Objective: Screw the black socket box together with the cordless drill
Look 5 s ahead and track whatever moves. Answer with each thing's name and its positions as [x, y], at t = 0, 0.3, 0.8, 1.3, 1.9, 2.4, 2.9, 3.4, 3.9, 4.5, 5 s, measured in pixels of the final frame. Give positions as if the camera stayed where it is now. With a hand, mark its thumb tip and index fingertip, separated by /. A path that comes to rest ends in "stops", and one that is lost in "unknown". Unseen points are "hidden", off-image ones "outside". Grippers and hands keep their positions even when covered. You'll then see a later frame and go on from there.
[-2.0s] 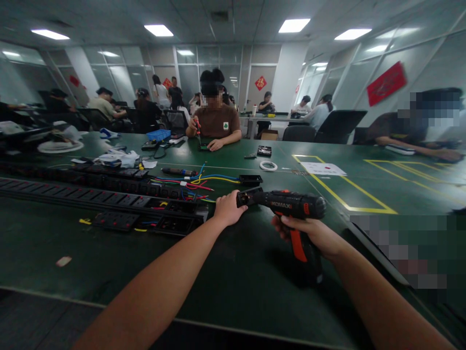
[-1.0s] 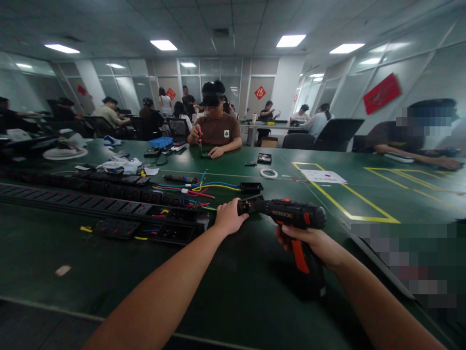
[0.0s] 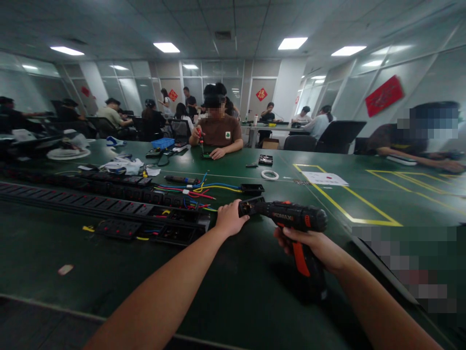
right hand: [281, 228]/[276, 234] [282, 229]/[276, 235] [281, 229]/[275, 233] [281, 229]/[276, 233] [281, 230]/[281, 234] [280, 231]/[281, 237] [281, 230]/[275, 233] [281, 230]/[276, 234] [280, 230]/[279, 235] [280, 231]/[284, 241] [279, 232]/[284, 241]

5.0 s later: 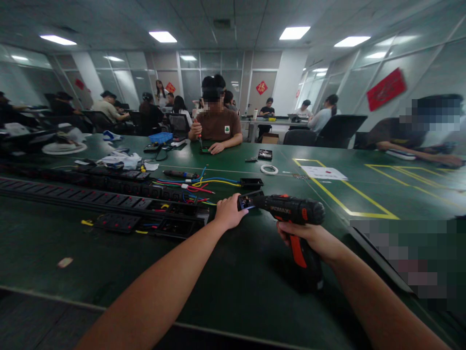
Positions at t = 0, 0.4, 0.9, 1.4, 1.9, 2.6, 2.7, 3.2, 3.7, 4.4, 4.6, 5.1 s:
right hand: [278, 225]/[283, 234] [280, 224]/[279, 228] [281, 223]/[276, 226] [282, 223]/[277, 226] [282, 223]/[279, 226] [280, 223]/[283, 231] [280, 223]/[284, 232] [281, 224]/[284, 232] [280, 224]/[284, 232] [282, 223]/[278, 226] [282, 221]/[275, 224] [283, 219]/[272, 222]

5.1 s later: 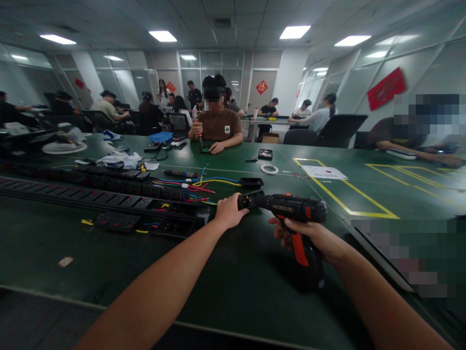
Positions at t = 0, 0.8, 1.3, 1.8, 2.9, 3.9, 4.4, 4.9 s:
right hand: [284, 219]/[272, 222] [283, 220]/[278, 231] [282, 222]/[282, 233] [281, 223]/[283, 234] [282, 222]/[275, 229] [280, 225]/[282, 234] stops

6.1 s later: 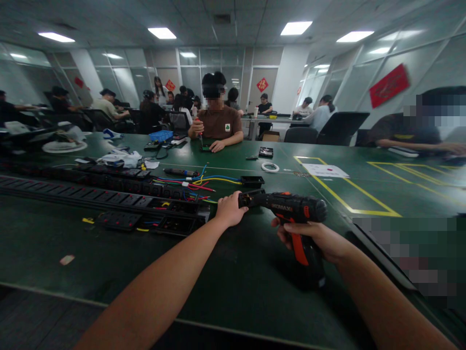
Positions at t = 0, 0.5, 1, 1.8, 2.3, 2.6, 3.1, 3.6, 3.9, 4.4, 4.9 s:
right hand: [282, 225]/[275, 224] [283, 226]/[280, 227] [283, 226]/[282, 228] [282, 226]/[282, 229] [282, 221]/[276, 225] [283, 219]/[275, 224] [282, 222]/[280, 227] [281, 223]/[283, 228] [281, 224]/[282, 230] [280, 224]/[283, 230] [281, 223]/[280, 226]

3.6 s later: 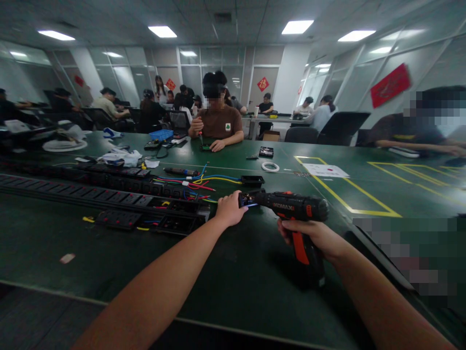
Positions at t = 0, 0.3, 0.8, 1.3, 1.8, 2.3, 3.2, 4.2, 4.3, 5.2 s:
black and orange cordless drill: [298, 215] [298, 215] [298, 215] [298, 215] [293, 218] [294, 218] [293, 219] [291, 219] stops
right hand: [282, 223]/[283, 228] [282, 224]/[283, 230] [281, 224]/[284, 230] [282, 223]/[281, 226] [279, 224]/[276, 228] [278, 225]/[279, 230] [277, 226]/[278, 230] [276, 225]/[277, 230] [275, 226]/[277, 232] [273, 226]/[273, 227]

